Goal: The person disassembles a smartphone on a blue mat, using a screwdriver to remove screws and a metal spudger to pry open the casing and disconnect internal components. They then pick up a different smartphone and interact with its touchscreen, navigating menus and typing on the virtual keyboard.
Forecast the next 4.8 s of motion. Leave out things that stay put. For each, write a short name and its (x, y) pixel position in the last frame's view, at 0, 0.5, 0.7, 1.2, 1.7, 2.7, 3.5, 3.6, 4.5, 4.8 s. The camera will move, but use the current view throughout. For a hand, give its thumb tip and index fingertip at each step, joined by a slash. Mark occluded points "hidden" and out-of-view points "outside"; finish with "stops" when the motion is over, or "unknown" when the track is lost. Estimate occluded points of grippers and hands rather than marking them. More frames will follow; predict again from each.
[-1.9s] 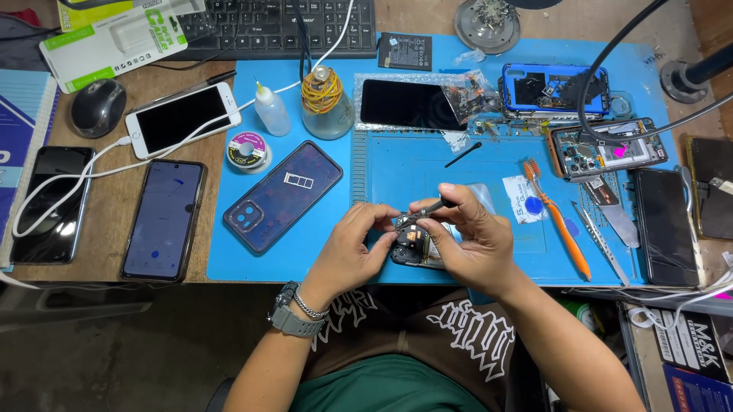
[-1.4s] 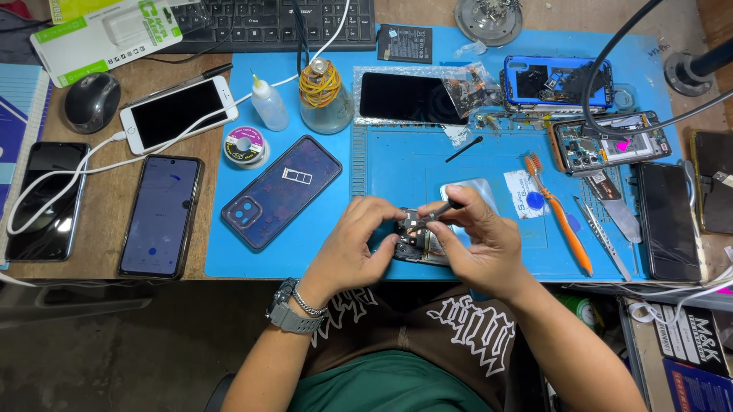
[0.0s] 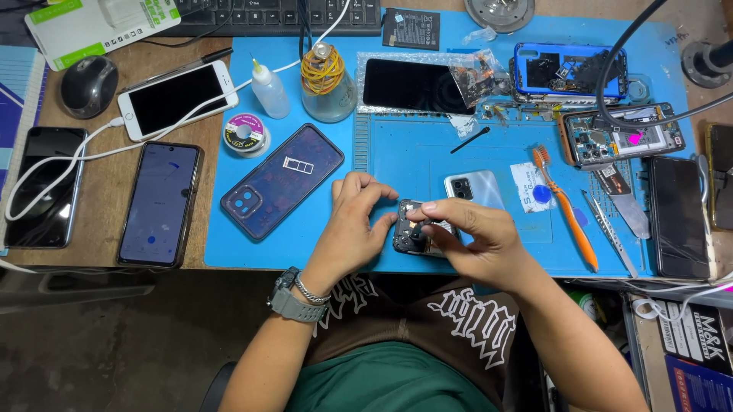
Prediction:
black precision screwdriver: (419, 227) (431, 230) (430, 230) (432, 228) (431, 233) (462, 224) (425, 225) (423, 225) (406, 232) (405, 234)
left hand: (393, 214)/(396, 200) (398, 261)/(398, 241) (400, 262)/(395, 243) (373, 209)/(372, 207) (372, 196)/(369, 191) (405, 238)/(413, 232) (396, 252)/(399, 226) (395, 253)/(399, 227) (395, 253)/(395, 235) (394, 240)/(394, 229)
right hand: (423, 229)/(418, 207) (428, 233)/(427, 213) (426, 236)/(426, 211) (426, 234)/(429, 205) (421, 239)/(416, 218) (455, 234)/(493, 193) (423, 230)/(434, 197) (421, 229)/(430, 195) (406, 229)/(400, 211) (407, 240)/(400, 223)

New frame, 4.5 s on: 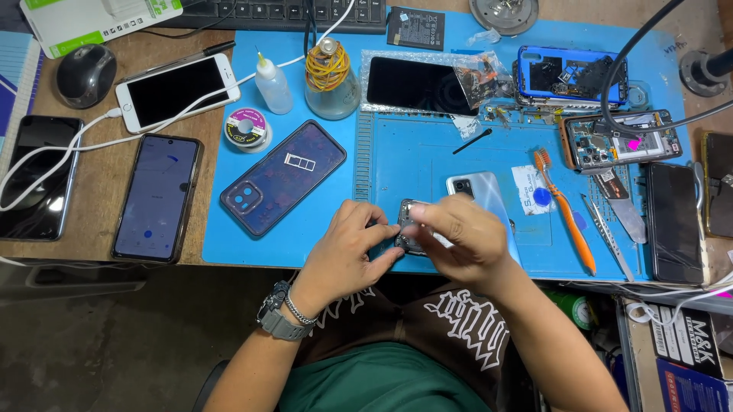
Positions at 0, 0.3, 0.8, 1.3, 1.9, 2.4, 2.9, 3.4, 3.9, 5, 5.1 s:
black precision screwdriver: (411, 230) (411, 233) (421, 235) (479, 232) (474, 246) (468, 245) (455, 248) (444, 255) (450, 255) stops
left hand: (398, 252)/(398, 234) (397, 238)/(397, 228) (390, 189)/(387, 192) (411, 244)/(420, 241) (429, 251)/(439, 240) (420, 263)/(426, 223) (418, 260)/(422, 240) (416, 262)/(420, 244) stops
right hand: (411, 228)/(406, 209) (411, 238)/(406, 221) (413, 235)/(409, 215) (470, 243)/(519, 204) (468, 253)/(503, 220) (463, 250)/(485, 220) (453, 252)/(464, 228) (453, 266)/(452, 244) (458, 268)/(464, 240) (458, 264)/(459, 230) (450, 261)/(462, 229)

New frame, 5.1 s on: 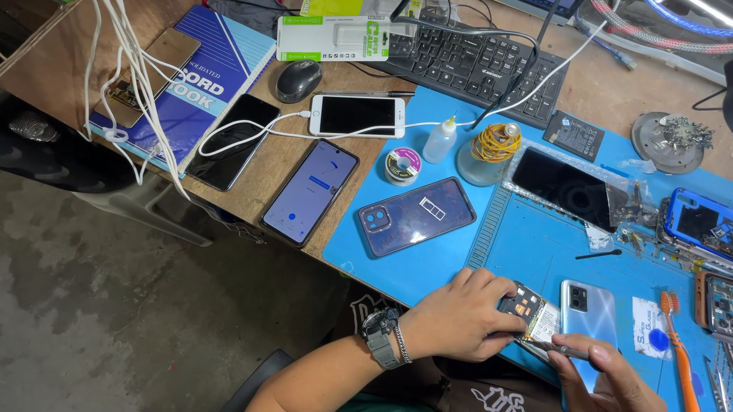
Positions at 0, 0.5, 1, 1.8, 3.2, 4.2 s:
black precision screwdriver: (567, 351) (563, 349) (565, 348) (626, 360) (599, 339) (673, 371)
left hand: (512, 341)/(518, 329) (511, 341)/(518, 329) (511, 341)/(518, 329) (482, 281)/(491, 268) (513, 322)/(510, 312) (367, 227)/(350, 183)
right hand: (555, 360)/(591, 336) (561, 366)/(583, 333) (556, 359)/(591, 334) (599, 361)/(686, 364) (565, 341)/(658, 334) (638, 364)/outside

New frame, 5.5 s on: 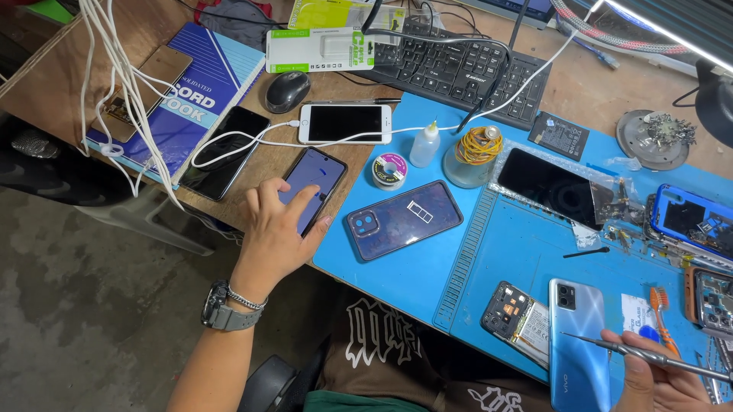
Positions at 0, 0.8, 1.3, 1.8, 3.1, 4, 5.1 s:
left hand: (327, 220)/(315, 192) (325, 220)/(308, 186) (325, 225)/(313, 191) (309, 238)/(278, 189) (300, 257)/(265, 223) (301, 257)/(261, 223) (302, 258)/(255, 221)

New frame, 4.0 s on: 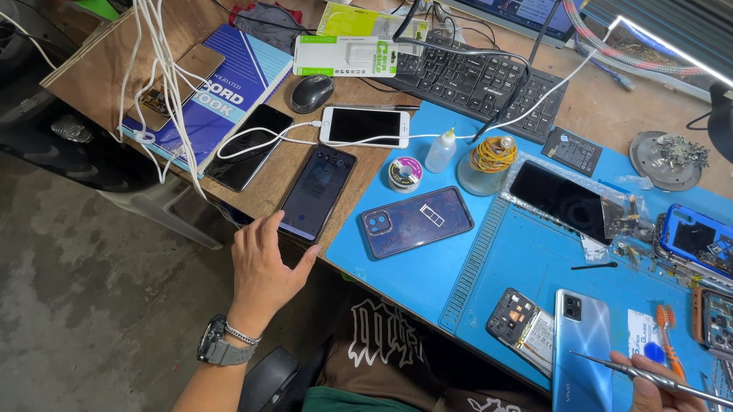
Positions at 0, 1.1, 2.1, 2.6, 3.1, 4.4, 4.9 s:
black precision screwdriver: (653, 377) (651, 376) (667, 390) (662, 387) (663, 389) (592, 349) (560, 339)
left hand: (316, 250)/(280, 214) (317, 251)/(275, 212) (354, 194)/(342, 159) (329, 235)/(298, 176) (320, 247)/(290, 200) (328, 246)/(289, 204) (326, 247)/(290, 204)
right hand: (635, 362)/(635, 354) (638, 362)/(638, 353) (649, 375)/(649, 365) (646, 373)/(648, 363) (649, 375)/(649, 365) (566, 357)/(640, 345) (546, 349)/(602, 333)

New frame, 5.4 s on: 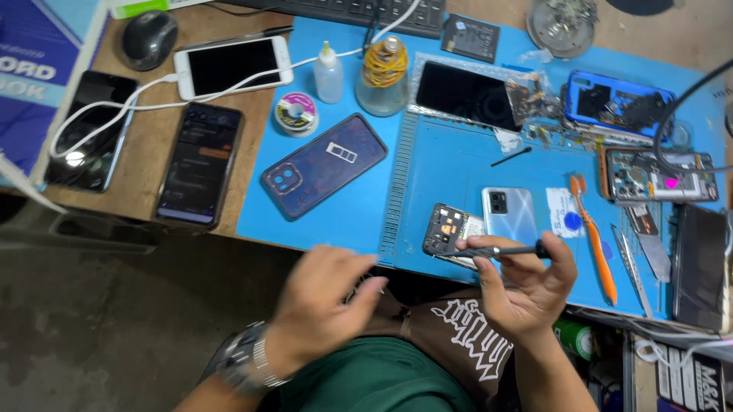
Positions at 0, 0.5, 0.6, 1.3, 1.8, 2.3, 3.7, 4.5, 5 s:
black precision screwdriver: (495, 252) (517, 271) (519, 272) (518, 271) (486, 244) (466, 254) stops
left hand: (382, 282)/(375, 264) (446, 268)/(440, 266) (450, 270)/(446, 262) (446, 272)/(449, 264) (438, 265)/(437, 240) (439, 262)/(437, 251) (209, 230)/(159, 205) (208, 232)/(158, 198) (218, 226)/(164, 189)
right hand: (481, 264)/(543, 237) (497, 280)/(577, 262) (498, 282)/(582, 265) (495, 282)/(576, 265) (471, 255)/(522, 221) (473, 262)/(491, 242) (477, 261)/(485, 225) (479, 266)/(492, 235) (478, 263)/(488, 230)

